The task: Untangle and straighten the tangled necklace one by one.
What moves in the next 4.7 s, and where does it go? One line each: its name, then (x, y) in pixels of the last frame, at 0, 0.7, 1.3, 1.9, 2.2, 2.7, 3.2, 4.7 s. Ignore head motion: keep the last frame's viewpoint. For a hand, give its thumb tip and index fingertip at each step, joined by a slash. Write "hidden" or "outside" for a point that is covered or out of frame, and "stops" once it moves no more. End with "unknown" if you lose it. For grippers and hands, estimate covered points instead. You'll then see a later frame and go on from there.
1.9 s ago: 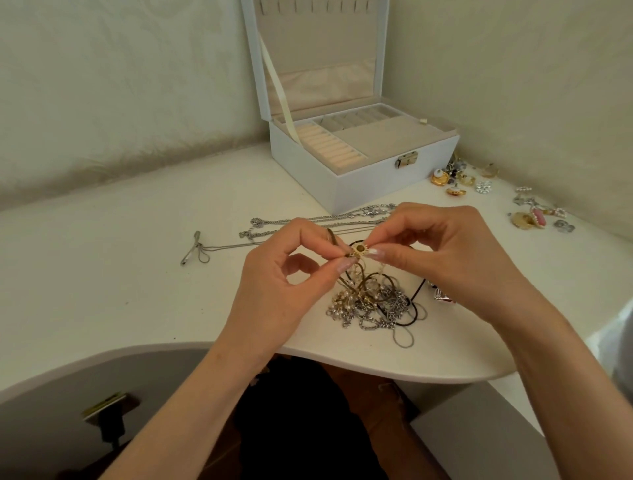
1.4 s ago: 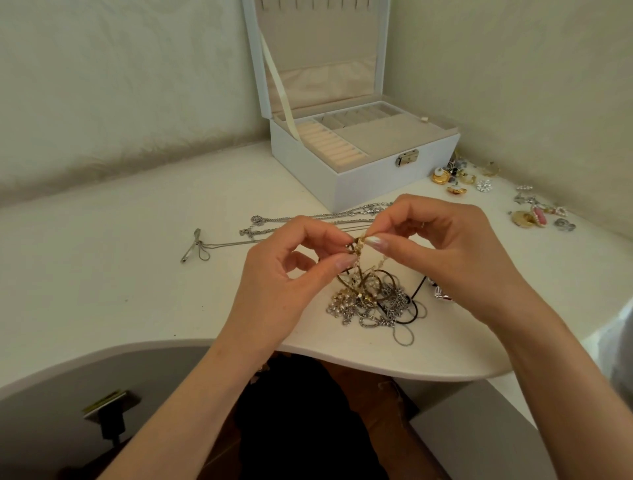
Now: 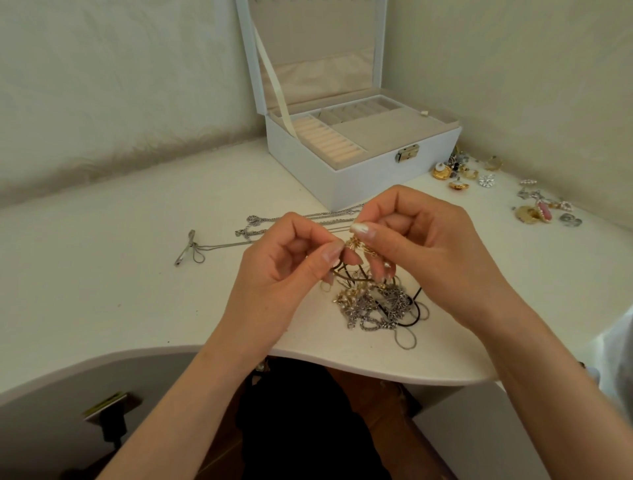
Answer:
left hand: (344, 250)/(340, 253) (345, 257)/(341, 260) (340, 256)/(337, 251) (341, 259)/(338, 258) (342, 259)/(339, 258) (341, 256)/(336, 254) (350, 254)/(339, 250) (339, 244)/(336, 240)
right hand: (354, 228)/(357, 231) (352, 231)/(357, 230) (368, 257)/(362, 262) (361, 254)/(363, 246) (377, 231)/(383, 227) (375, 225)/(388, 220) (373, 229)/(378, 225) (366, 224)/(375, 224)

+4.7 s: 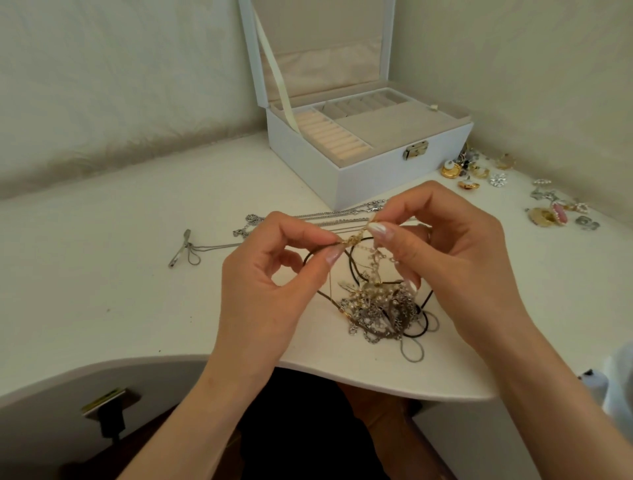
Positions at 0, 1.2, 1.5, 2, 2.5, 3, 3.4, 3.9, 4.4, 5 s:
left hand: (342, 249)/(340, 245) (356, 263)/(353, 254) (363, 264)/(349, 253) (343, 257)/(338, 246) (363, 269)/(344, 251) (363, 271)/(358, 265) (362, 263)/(360, 258) (378, 273)/(369, 269) (373, 272)/(363, 269) (347, 259)/(358, 242)
right hand: (373, 229)/(383, 229) (365, 234)/(373, 230) (363, 243)/(374, 238) (370, 254)/(372, 231) (362, 264)/(369, 262) (357, 247)/(366, 248) (361, 252)/(375, 254) (363, 232)/(367, 235) (370, 231)/(381, 241) (361, 246)/(369, 240)

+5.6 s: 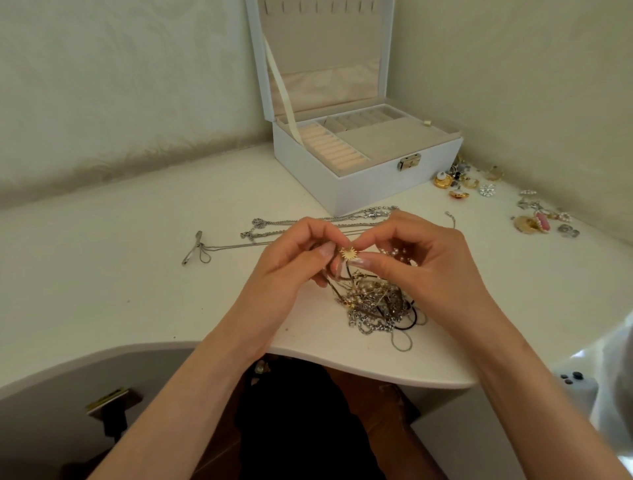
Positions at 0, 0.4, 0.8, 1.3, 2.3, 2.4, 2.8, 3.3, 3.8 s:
left hand: (334, 248)/(349, 248) (365, 269)/(355, 245) (352, 249)/(347, 254) (334, 234)/(333, 238) (334, 231)/(333, 230) (326, 228)/(331, 230) (338, 229)/(338, 231) (338, 238)/(344, 239) (344, 249)/(348, 237)
right hand: (350, 262)/(353, 252) (356, 248)/(360, 249) (360, 248)/(363, 249) (352, 261)/(360, 255) (357, 258)/(358, 238) (367, 252)/(364, 232) (372, 243)/(376, 221) (359, 248)/(368, 245) (367, 240)/(377, 239)

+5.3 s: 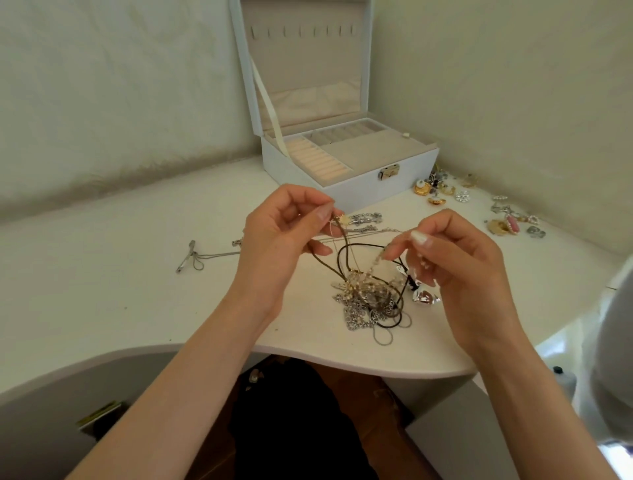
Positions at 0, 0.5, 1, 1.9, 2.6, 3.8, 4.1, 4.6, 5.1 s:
tangled bunch of necklaces: (369, 292) (376, 295) (377, 292) (380, 295) (378, 288) (383, 280) (379, 280) (371, 289) (375, 279)
left hand: (331, 212)/(333, 205) (364, 195)/(369, 189) (399, 154)/(403, 148) (462, 202)/(468, 198) (375, 240)/(378, 217) (339, 198)/(333, 201) (318, 201)/(317, 211) (344, 231)/(333, 237) (338, 236)/(331, 240)
right hand: (412, 235)/(420, 244) (414, 219)/(421, 226) (396, 233)/(402, 239) (388, 235)/(392, 245) (390, 204)/(367, 202) (474, 205)/(435, 186) (443, 214)/(428, 232) (349, 264)/(358, 252) (371, 251)/(371, 241)

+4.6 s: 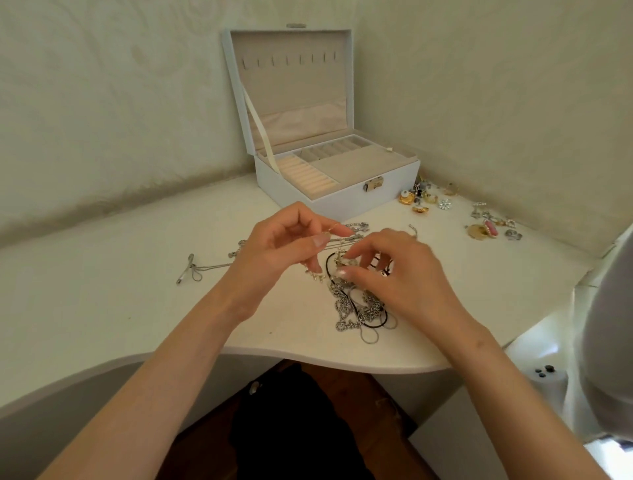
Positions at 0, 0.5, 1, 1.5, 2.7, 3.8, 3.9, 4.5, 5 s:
tangled bunch of necklaces: (356, 292) (360, 282) (365, 285) (362, 291) (364, 296) (359, 298) (358, 299) (341, 300) (358, 298)
thick silver chain necklace: hidden hidden hidden hidden (348, 328) (348, 328) (348, 328) (338, 334) (397, 244)
left hand: (328, 240)/(319, 245) (323, 245)/(317, 248) (322, 254)/(307, 257) (310, 261)/(295, 267) (344, 294)/(348, 284) (343, 339)/(326, 301) (339, 344)/(327, 299) (316, 300)/(323, 293) (321, 305)/(333, 288)
right hand: (336, 270)/(344, 258) (356, 258)/(355, 248) (386, 250)/(383, 232) (379, 260)/(367, 247) (369, 285)/(366, 271) (390, 286)/(394, 288) (393, 286)/(395, 287) (341, 334)/(344, 329) (396, 207)/(398, 218)

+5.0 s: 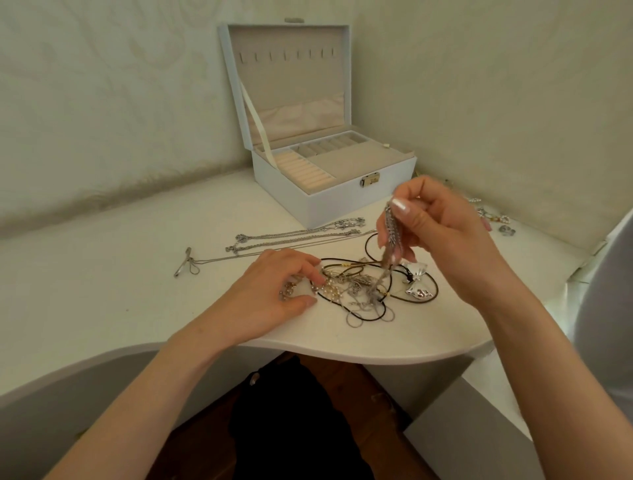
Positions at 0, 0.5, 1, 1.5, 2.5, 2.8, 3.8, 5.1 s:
thick silver chain necklace: (391, 236) (374, 193) (380, 191) (378, 209) (366, 216) (365, 217) (370, 156) (263, 264)
left hand: (317, 298)/(329, 281) (374, 252)/(391, 258) (356, 229)/(376, 243) (359, 253)/(370, 248) (363, 195)/(367, 189) (368, 184)/(369, 194) (263, 154)/(263, 162) (188, 274)/(181, 276)
right hand: (391, 201)/(393, 212) (416, 142)/(407, 153) (409, 128)/(405, 140) (414, 145)/(414, 155) (366, 211)/(371, 206) (366, 214)/(368, 212) (425, 164)/(434, 200) (351, 244)/(343, 246)

